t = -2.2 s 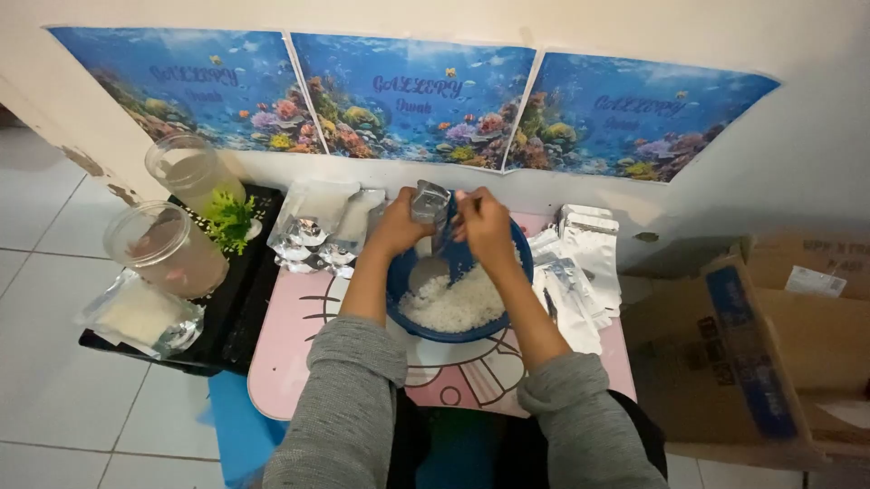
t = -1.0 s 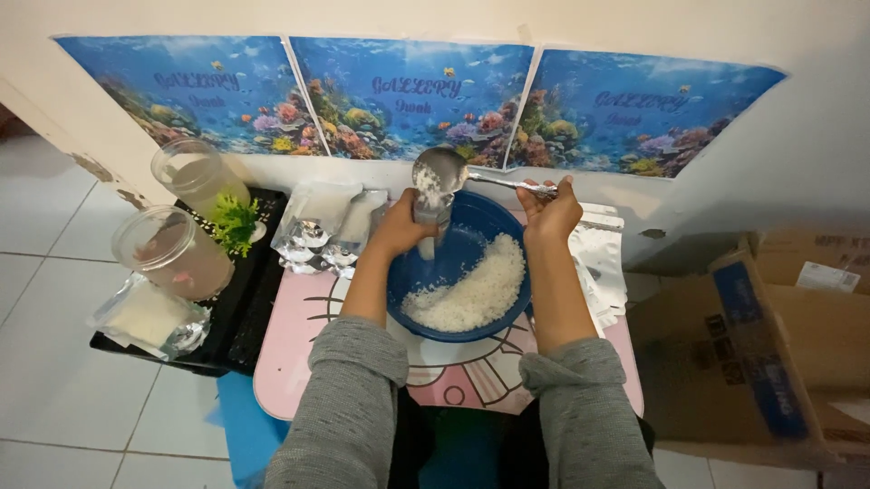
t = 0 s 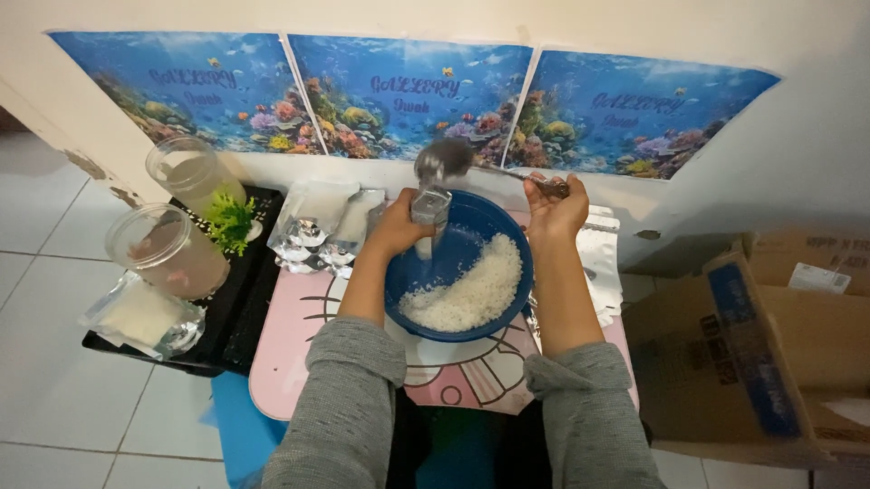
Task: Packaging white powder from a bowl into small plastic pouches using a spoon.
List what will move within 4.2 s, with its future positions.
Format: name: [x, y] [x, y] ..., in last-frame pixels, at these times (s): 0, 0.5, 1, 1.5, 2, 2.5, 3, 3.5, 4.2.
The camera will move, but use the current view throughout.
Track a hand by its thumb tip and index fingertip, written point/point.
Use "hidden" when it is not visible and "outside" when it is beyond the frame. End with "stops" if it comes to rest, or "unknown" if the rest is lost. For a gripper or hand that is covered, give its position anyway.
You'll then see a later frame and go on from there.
small silver and clear plastic pouch: [430, 216] [430, 215] [429, 196] [427, 194] [427, 195] [432, 211] [436, 217] stops
large metal spoon: [480, 166] [499, 183] [478, 233] [461, 246] [430, 260] [462, 249] [490, 172] [480, 177] [483, 174]
left hand: [439, 228]/[423, 198] [445, 229]/[423, 201] [436, 206]/[422, 178] [431, 204]/[416, 171] [434, 213]/[419, 184] [444, 227]/[425, 199] [448, 231]/[430, 200] [447, 231]/[429, 198] [451, 241]/[414, 186]
right hand: [576, 175]/[556, 183] [591, 169]/[567, 177] [498, 179]/[497, 198] [472, 185]/[473, 203] [447, 200]/[445, 219] [509, 179]/[500, 199] [589, 165]/[565, 173] [577, 176]/[554, 181] [582, 177]/[559, 181]

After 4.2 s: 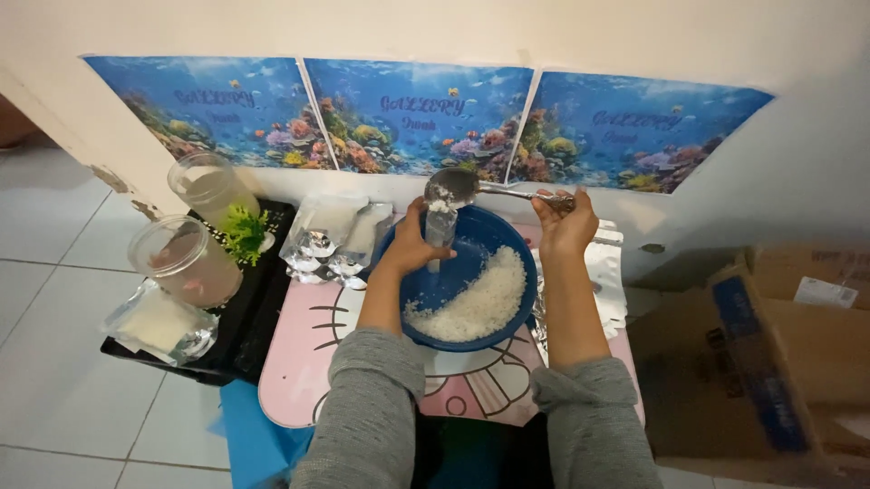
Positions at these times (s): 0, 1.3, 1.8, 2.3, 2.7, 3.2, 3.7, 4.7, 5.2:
small silver and clear plastic pouch: [440, 231] [426, 187] [430, 187] [428, 185] [427, 186] [437, 217] [431, 224] stops
large metal spoon: [487, 189] [470, 232] [460, 243] [442, 248] [434, 268] [437, 279] [435, 279] [494, 176] [488, 172]
left hand: [456, 253]/[420, 200] [437, 193]/[411, 166] [441, 195]/[410, 169] [441, 194]/[411, 168] [437, 192]/[409, 165] [445, 227]/[427, 196] [441, 243]/[422, 201] [445, 241]/[431, 208] [446, 238]/[432, 207]
right hand: [583, 192]/[561, 196] [494, 199]/[485, 211] [486, 212]/[480, 221] [474, 222]/[471, 227] [462, 234]/[453, 242] [465, 231]/[457, 242] [465, 220]/[461, 230] [588, 170]/[569, 173] [581, 168]/[567, 168]

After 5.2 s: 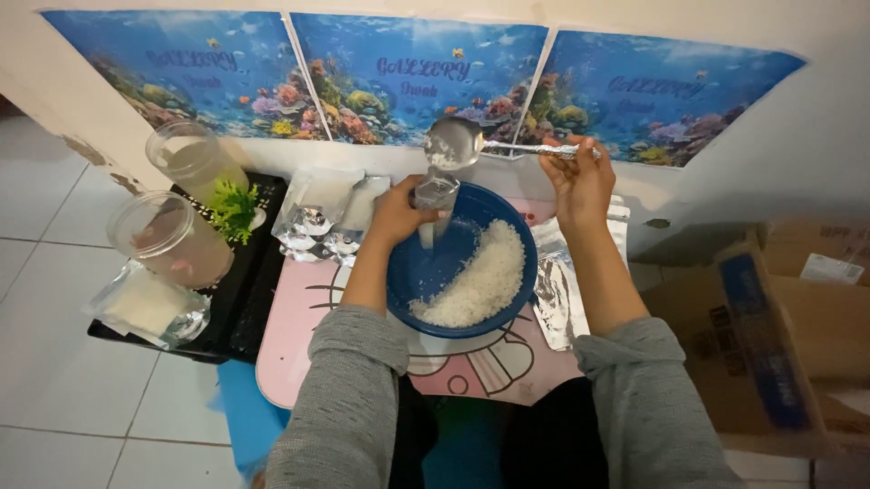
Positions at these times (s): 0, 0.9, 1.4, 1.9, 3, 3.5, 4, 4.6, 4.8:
large metal spoon: [491, 144] [504, 143] [478, 213] [485, 218] [430, 266] [493, 227] [494, 152] [485, 154] [484, 156]
right hand: [591, 140]/[576, 140] [609, 124]/[590, 125] [489, 197]/[478, 200] [495, 200]/[487, 206] [442, 233]/[434, 238] [563, 164]/[552, 170] [599, 147]/[580, 150] [588, 149]/[572, 149] [586, 146]/[573, 147]

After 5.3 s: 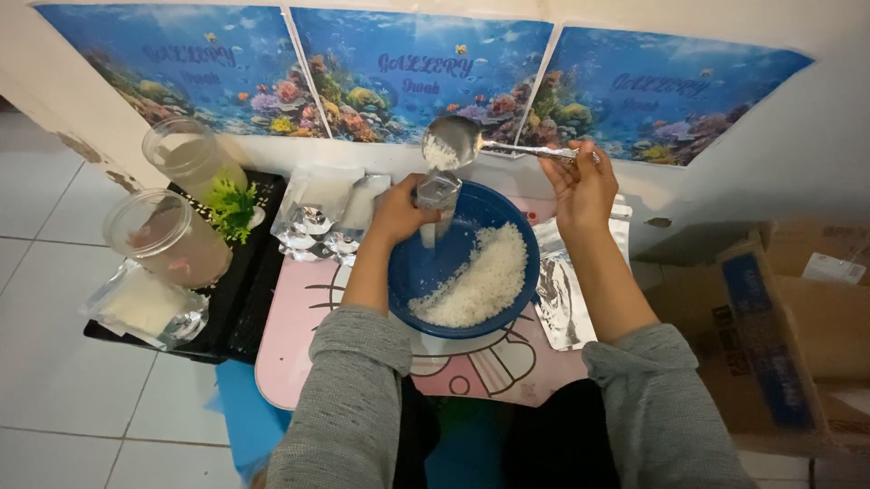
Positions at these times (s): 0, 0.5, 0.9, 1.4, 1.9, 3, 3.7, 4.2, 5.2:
small silver and clear plastic pouch: [436, 201] [437, 204] [437, 203] [437, 201] [436, 201] [420, 181] [426, 196] [430, 199] [428, 213]
large metal spoon: [488, 145] [486, 151] [484, 153] [482, 154] [492, 185] [467, 212] [492, 217] [486, 228] [495, 195]
left hand: [446, 213]/[431, 182] [441, 213]/[429, 182] [443, 214]/[430, 185] [445, 214]/[431, 187] [446, 218]/[431, 184] [428, 189]/[408, 157] [432, 204]/[418, 177] [436, 211]/[424, 182] [442, 206]/[422, 175]
right hand: [592, 145]/[579, 145] [590, 145]/[576, 145] [585, 142]/[572, 143] [582, 134]/[568, 138] [532, 163]/[519, 170] [480, 200]/[490, 204] [500, 211]/[507, 207] [498, 219]/[500, 214] [571, 168]/[566, 175]

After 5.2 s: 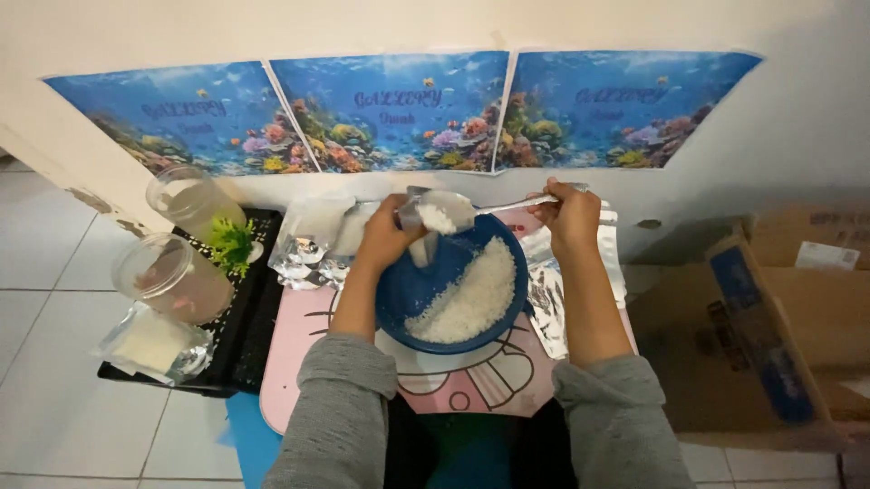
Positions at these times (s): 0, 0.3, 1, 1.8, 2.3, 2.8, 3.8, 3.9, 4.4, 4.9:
small silver and clear plastic pouch: [419, 234] [434, 227] [435, 222] [431, 223] [431, 223] [430, 221] [428, 226] [426, 223] [422, 218] [417, 216]
large metal spoon: [481, 211] [478, 186] [475, 180] [473, 182] [471, 181] [470, 180] [466, 185] [464, 172] [472, 222] [454, 246]
left hand: [431, 226]/[411, 198] [448, 239]/[429, 206] [446, 232]/[425, 207] [454, 229]/[417, 201] [442, 235]/[420, 198] [443, 228]/[426, 201] [441, 229]/[420, 206] [438, 233]/[413, 205] [432, 226]/[412, 205] [427, 226]/[409, 206]
right hand: [551, 179]/[547, 186] [555, 164]/[554, 174] [552, 166]/[543, 175] [535, 172]/[537, 170] [526, 172]/[533, 175] [525, 174]/[533, 177] [499, 180]/[508, 190] [511, 167]/[521, 185] [481, 206]/[488, 206] [455, 222]/[465, 221]

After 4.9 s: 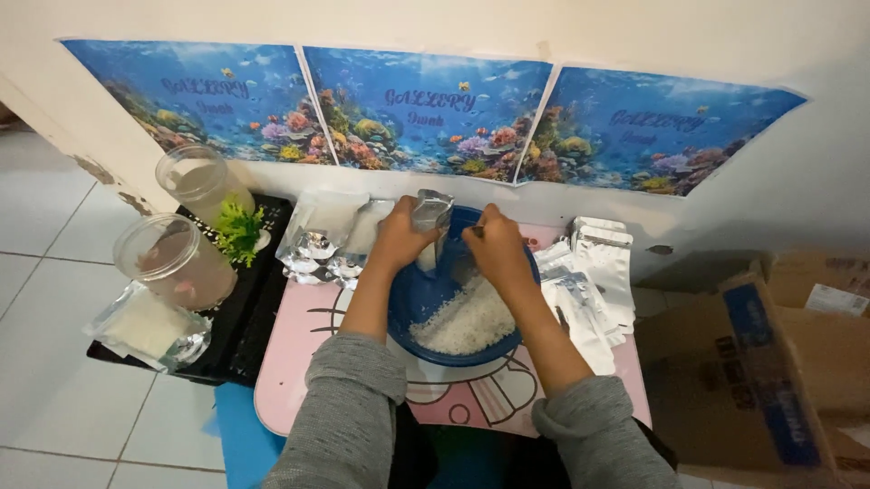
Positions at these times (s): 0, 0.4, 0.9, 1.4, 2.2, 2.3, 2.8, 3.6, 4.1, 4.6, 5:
large metal spoon: [466, 255] [430, 280] [444, 265] [515, 217] [490, 186] [496, 179] [493, 182] [483, 237] [479, 251] [441, 277] [492, 253]
right hand: [469, 231]/[479, 231] [425, 254]/[437, 254] [469, 222]/[471, 229] [607, 177]/[584, 196] [581, 182]/[572, 187] [586, 181]/[576, 189] [579, 184]/[573, 191] [492, 219]/[496, 224] [493, 223]/[494, 233] [458, 238]/[457, 248] [547, 194]/[544, 205]

